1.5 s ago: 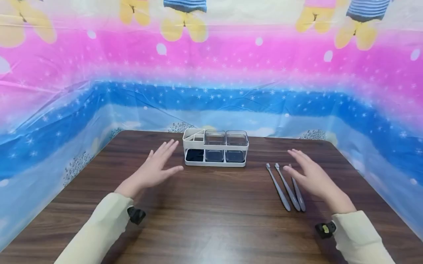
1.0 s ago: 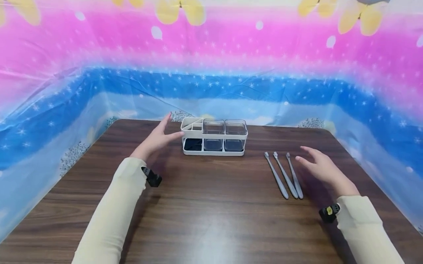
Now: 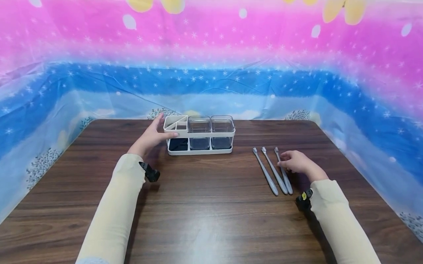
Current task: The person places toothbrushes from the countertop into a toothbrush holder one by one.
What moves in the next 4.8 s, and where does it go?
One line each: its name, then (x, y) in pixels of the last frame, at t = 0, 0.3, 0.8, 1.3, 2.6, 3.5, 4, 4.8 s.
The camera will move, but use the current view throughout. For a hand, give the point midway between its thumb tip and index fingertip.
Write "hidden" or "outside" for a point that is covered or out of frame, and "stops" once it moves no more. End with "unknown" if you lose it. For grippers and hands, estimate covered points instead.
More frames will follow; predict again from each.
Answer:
gray toothbrush: (284, 172) (284, 172) (284, 170) (258, 130) (181, 118) (178, 119) (179, 120) (179, 124)
right hand: (272, 158) (271, 159) (271, 157) (247, 121) (176, 114) (174, 120) (174, 121) (178, 114)

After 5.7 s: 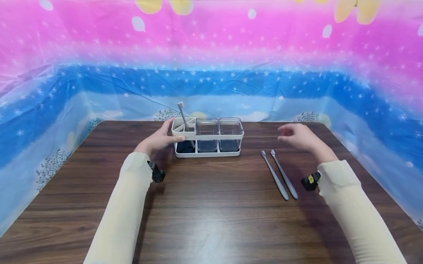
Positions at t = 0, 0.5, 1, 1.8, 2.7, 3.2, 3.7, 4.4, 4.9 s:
gray toothbrush: (284, 175) (284, 175) (284, 175) (285, 163) (230, 106) (207, 95) (200, 105) (194, 125) (193, 126)
right hand: (270, 134) (272, 160) (269, 161) (270, 148) (224, 94) (204, 86) (198, 97) (191, 117) (191, 120)

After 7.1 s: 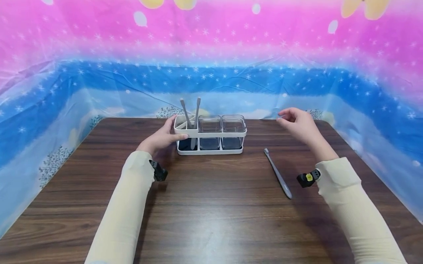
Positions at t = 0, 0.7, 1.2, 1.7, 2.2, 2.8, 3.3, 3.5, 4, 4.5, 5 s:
gray toothbrush: (278, 174) (278, 174) (278, 174) (278, 174) (276, 161) (262, 127) (219, 106) (205, 99) (196, 98) (192, 116) (191, 125)
right hand: (270, 118) (264, 149) (263, 159) (264, 161) (264, 147) (251, 117) (213, 96) (203, 90) (194, 91) (190, 109) (187, 119)

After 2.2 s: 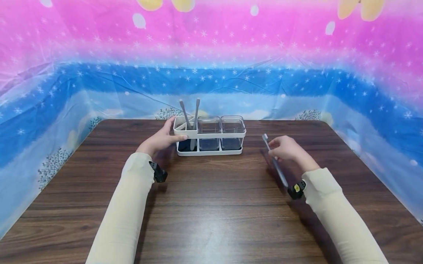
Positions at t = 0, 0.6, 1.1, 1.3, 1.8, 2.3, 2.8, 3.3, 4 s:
gray toothbrush: (275, 161) (261, 127) (219, 107) (205, 100) (195, 99) (192, 117) (190, 126) stops
right hand: (263, 148) (250, 117) (213, 97) (202, 91) (193, 92) (189, 110) (187, 120) (185, 122) (184, 125)

